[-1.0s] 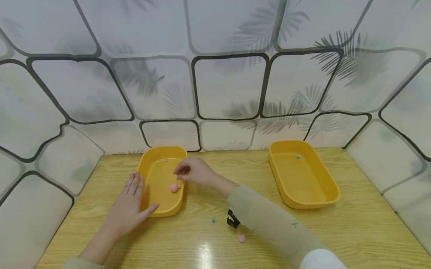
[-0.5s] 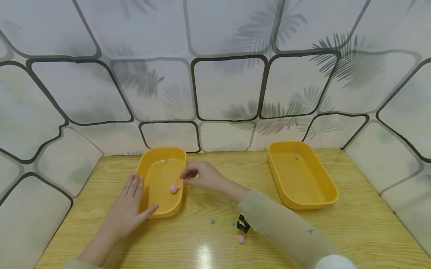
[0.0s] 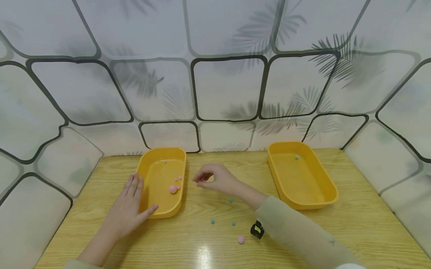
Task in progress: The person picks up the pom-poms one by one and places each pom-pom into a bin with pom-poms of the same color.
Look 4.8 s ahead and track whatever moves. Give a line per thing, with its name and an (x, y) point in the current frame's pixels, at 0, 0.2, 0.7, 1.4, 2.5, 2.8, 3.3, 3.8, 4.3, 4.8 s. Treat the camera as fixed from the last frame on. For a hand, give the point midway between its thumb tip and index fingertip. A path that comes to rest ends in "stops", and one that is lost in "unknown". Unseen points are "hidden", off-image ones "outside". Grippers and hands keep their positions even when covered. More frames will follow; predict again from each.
medium pink pom-pom: (241, 240) (241, 240) (241, 240) (241, 240) (241, 240) (241, 240) (241, 239) (241, 236) (241, 229) (238, 211)
right hand: (195, 183) (200, 184) (215, 187) (235, 202) (241, 232) (241, 235) (239, 239) (239, 237) (239, 230) (235, 211)

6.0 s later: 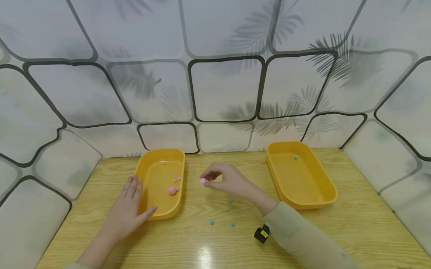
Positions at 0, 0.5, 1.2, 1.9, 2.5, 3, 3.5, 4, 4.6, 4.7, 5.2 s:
medium pink pom-pom: (203, 181) (189, 174) (174, 170) (170, 174) (179, 181) stops
right hand: (201, 182) (187, 175) (173, 171) (169, 175) (170, 174) (175, 171) (192, 164) (212, 158) (246, 153) (256, 153) (301, 159)

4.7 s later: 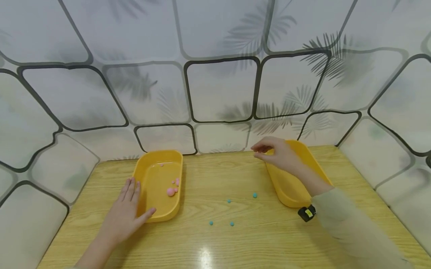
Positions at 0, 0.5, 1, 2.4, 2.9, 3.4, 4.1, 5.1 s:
left hand: (147, 195) (147, 195) (147, 195) (148, 193) (164, 196) (185, 206) (208, 217) (212, 223)
right hand: (253, 152) (297, 158) (314, 168) (310, 173) stops

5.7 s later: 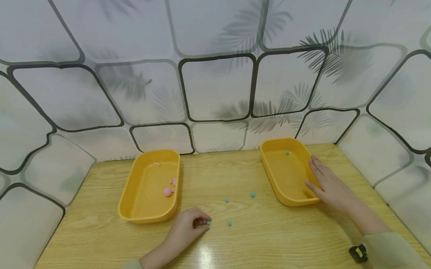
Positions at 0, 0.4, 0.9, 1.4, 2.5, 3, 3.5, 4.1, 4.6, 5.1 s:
small blue pom-pom: (209, 223) (209, 222) (216, 212) (233, 200) (272, 172) (284, 165) (283, 164) (277, 176) hidden hidden
left hand: (210, 225) (210, 224) (218, 213) (235, 202) (273, 172) (285, 165) (284, 164) (282, 161) (274, 164) (258, 167)

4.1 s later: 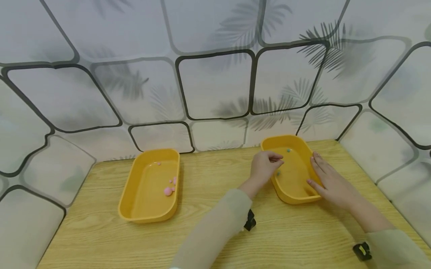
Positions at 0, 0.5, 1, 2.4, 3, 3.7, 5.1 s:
tiny blue pom-pom: (227, 199) (227, 199) (227, 199) (227, 199) (228, 199) (228, 199) (243, 179)
left hand: (282, 159) (275, 162) (259, 165) (232, 190) (231, 197) (230, 199) (243, 179)

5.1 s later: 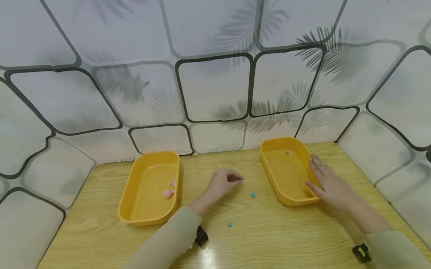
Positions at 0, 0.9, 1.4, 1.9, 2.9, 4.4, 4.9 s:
tiny blue pom-pom: (242, 181) (274, 165) (281, 161) (281, 160) hidden (269, 157) (269, 157)
left hand: (242, 180) (274, 165) (280, 161) (281, 160) (279, 159) (253, 172) (252, 180)

